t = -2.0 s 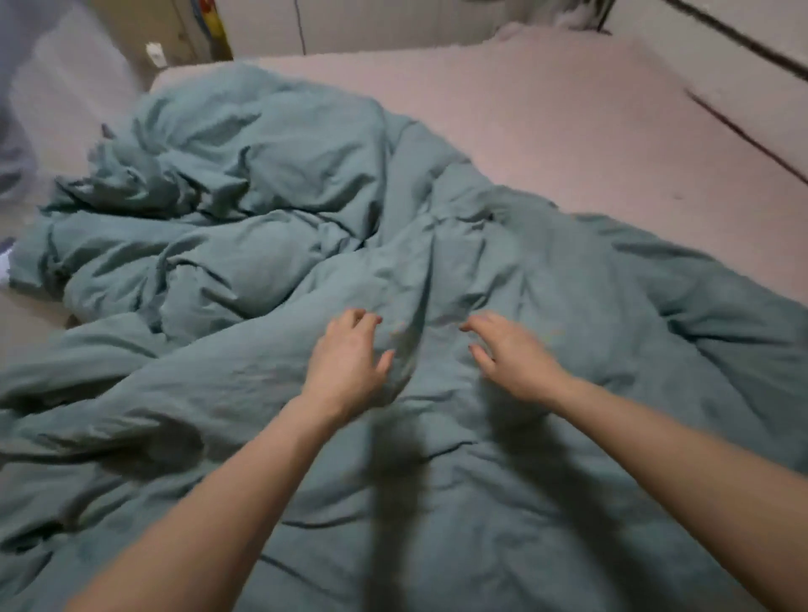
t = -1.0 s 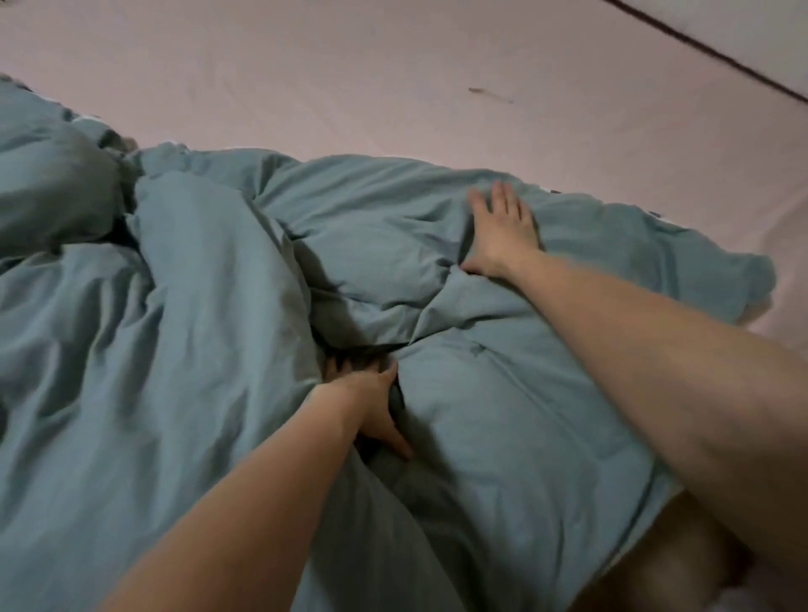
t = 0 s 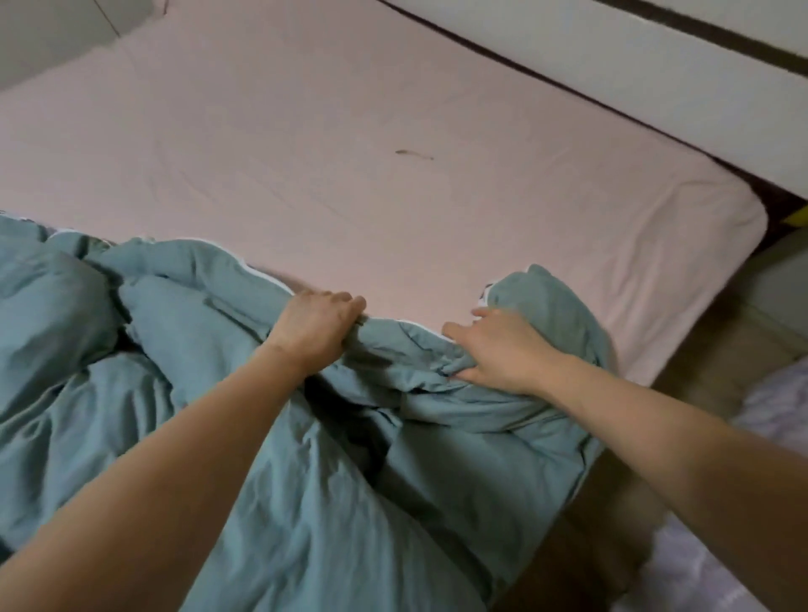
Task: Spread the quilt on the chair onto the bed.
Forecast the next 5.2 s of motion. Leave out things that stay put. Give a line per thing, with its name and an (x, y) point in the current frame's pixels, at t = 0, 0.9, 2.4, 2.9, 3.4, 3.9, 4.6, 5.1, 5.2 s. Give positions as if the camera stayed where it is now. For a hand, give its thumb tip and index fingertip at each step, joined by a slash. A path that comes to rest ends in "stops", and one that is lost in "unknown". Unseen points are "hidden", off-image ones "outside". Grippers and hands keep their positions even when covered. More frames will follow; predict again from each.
teal quilt with striped underside: (278, 416) (534, 111) (764, 112) (748, 75) (674, 122) (530, 145) (376, 217) (412, 54) (425, 4)
left hand: (337, 329)/(349, 313) outside (709, 31)/(716, 32) (724, 5)/(724, 0) (664, 67)/(645, 69) (517, 73)/(488, 79) (432, 123)/(409, 189) outside outside
right hand: (449, 358)/(445, 327) outside outside outside (779, 84)/(773, 66) (567, 69)/(556, 64) (461, 173)/(440, 171) outside outside

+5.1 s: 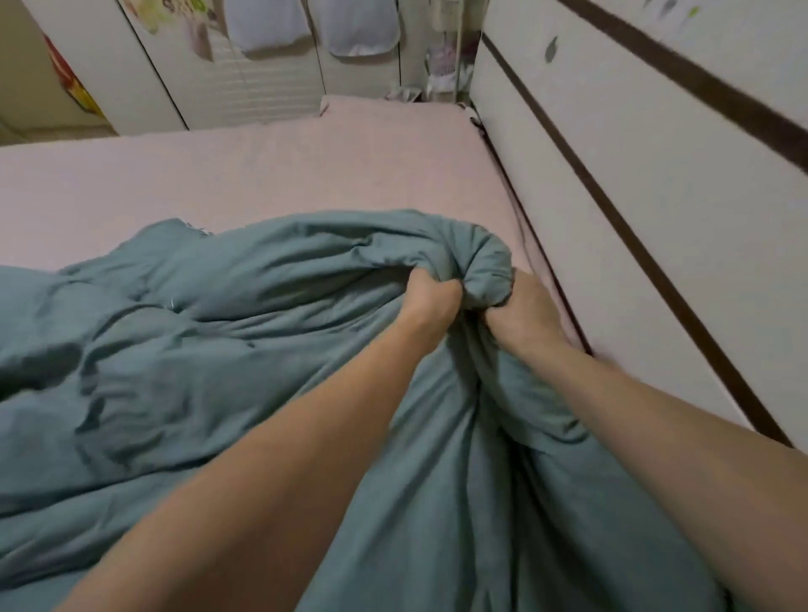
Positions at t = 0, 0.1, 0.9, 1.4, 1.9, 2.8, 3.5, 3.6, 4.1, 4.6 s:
teal quilt with striped underside: (265, 379) (321, 326) (410, 382) (439, 479) outside outside outside outside outside (315, 530)
left hand: (458, 290)/(450, 282) (507, 239)/(501, 231) (616, 311)/(603, 328) (651, 570)/(691, 515) outside unknown
right hand: (479, 293)/(484, 287) (545, 236)/(547, 232) (639, 375)/(636, 344) outside outside unknown

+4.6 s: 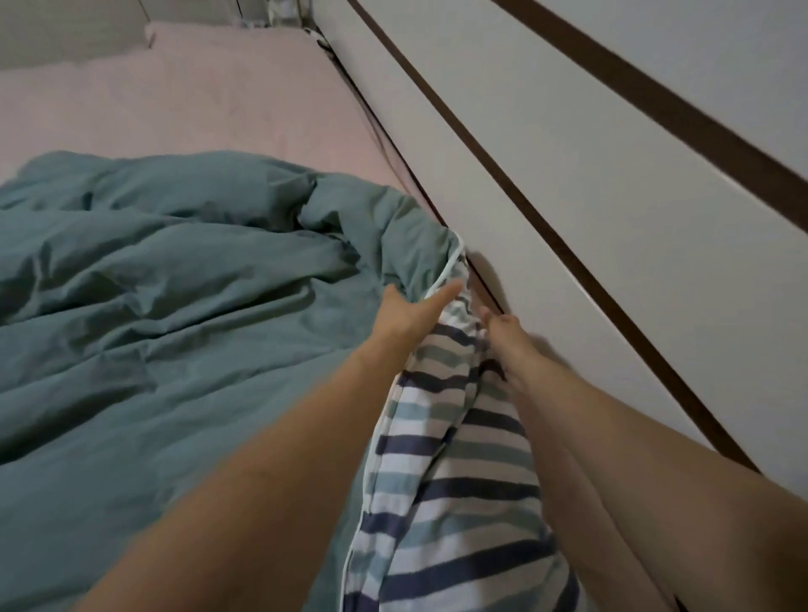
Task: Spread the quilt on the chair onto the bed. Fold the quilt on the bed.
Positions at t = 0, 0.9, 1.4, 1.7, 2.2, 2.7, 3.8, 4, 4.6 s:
teal quilt with striped underside: (215, 353) (158, 362) (187, 328) (203, 345) (197, 451) outside (132, 359) stops
left hand: (463, 275)/(406, 283) (338, 330)/(284, 317) (306, 267)/(281, 279) (352, 307)/(295, 310) (378, 475)/(347, 476) outside unknown
right hand: (474, 305)/(471, 320) (365, 290)/(366, 283) (384, 223)/(406, 213) (403, 302)/(423, 295) (468, 473)/(496, 434) outside unknown

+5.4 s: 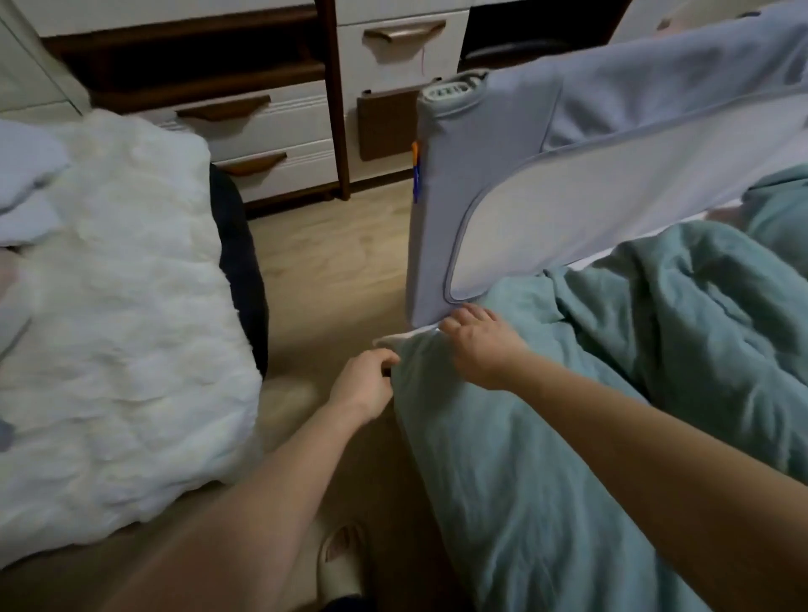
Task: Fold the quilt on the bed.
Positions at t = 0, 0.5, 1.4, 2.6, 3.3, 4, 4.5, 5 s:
teal quilt with striped underside: (631, 366) (626, 441) (618, 424) (707, 418) outside stops
left hand: (390, 375)/(401, 356) (458, 361)/(459, 346) (484, 354)/(491, 305) (518, 320)/(505, 305) outside outside outside outside
right hand: (455, 349)/(442, 316) (508, 373)/(481, 334) (556, 285)/(565, 276) (551, 305)/(563, 299) outside outside outside outside

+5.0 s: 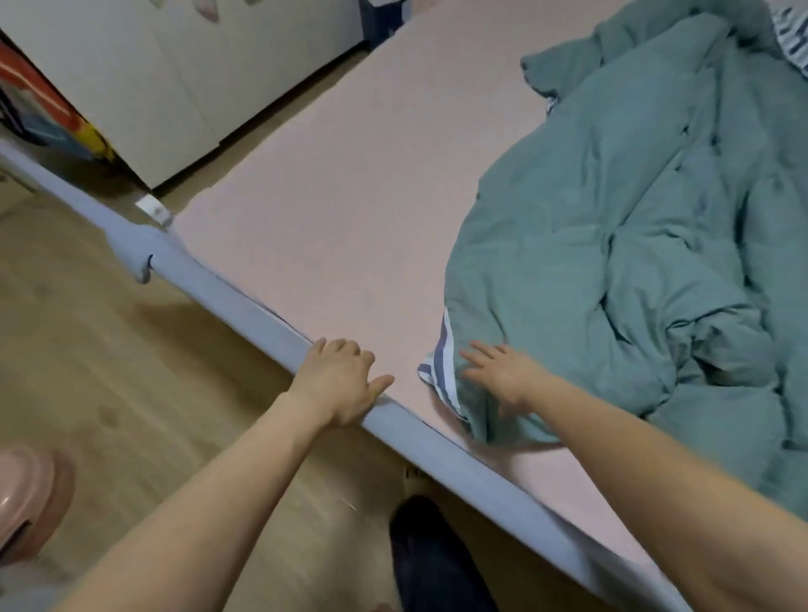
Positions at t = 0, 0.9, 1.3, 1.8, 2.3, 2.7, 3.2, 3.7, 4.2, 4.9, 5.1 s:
teal quilt with striped underside: (656, 252) (601, 187) (563, 184) (462, 149) (402, 129) (392, 122) (391, 96) (346, 19) (278, 10) (232, 18) (234, 65)
left hand: (393, 370)/(372, 359) (367, 245)/(353, 212) (240, 119)/(256, 137) (184, 91)/(197, 115) (171, 73)/(185, 82) (178, 30)/(173, 49) (228, 72)/(248, 81) (180, 47)/(188, 62) (142, 50)/(152, 63) (134, 86)/(148, 102) (160, 124)/(173, 137)
right hand: (491, 398)/(462, 360) (348, 146)/(353, 149) (266, 50)/(268, 63) (209, 80)/(234, 77) (108, 82)/(187, 80) (174, 113)/(178, 117) (165, 88)/(173, 93) (112, 65)/(129, 70) (68, 72)/(84, 80) (62, 92)/(62, 95) (99, 140)/(96, 138)

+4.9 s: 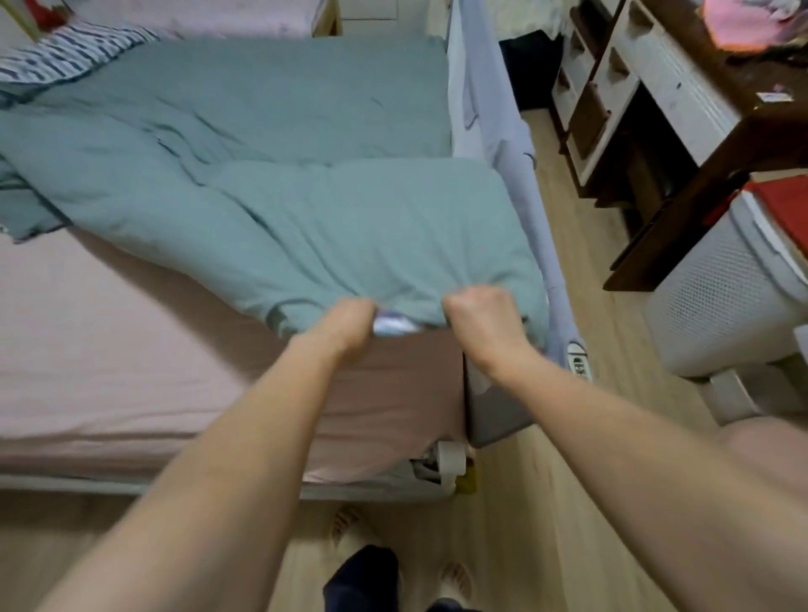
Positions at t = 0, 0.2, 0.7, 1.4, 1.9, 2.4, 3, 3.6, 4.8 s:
teal quilt with striped underside: (265, 158) (297, 206) (340, 302) (273, 250) (271, 254) (285, 232) (202, 250) (147, 219) (107, 285)
left hand: (373, 322)/(379, 313) (370, 384)/(371, 380) (373, 435)/(378, 418) (208, 367)/(216, 379) (174, 340)/(197, 350) (217, 292)/(241, 288) (82, 348)/(90, 343) (50, 311)/(100, 314) (26, 404)/(13, 408)
right hand: (462, 324)/(463, 333) (452, 411)/(454, 410) (434, 431)/(430, 426) (272, 381)/(279, 366) (232, 319)/(236, 319) (245, 269)/(241, 277) (97, 390)/(132, 339) (138, 339)/(143, 332) (117, 429)/(121, 415)

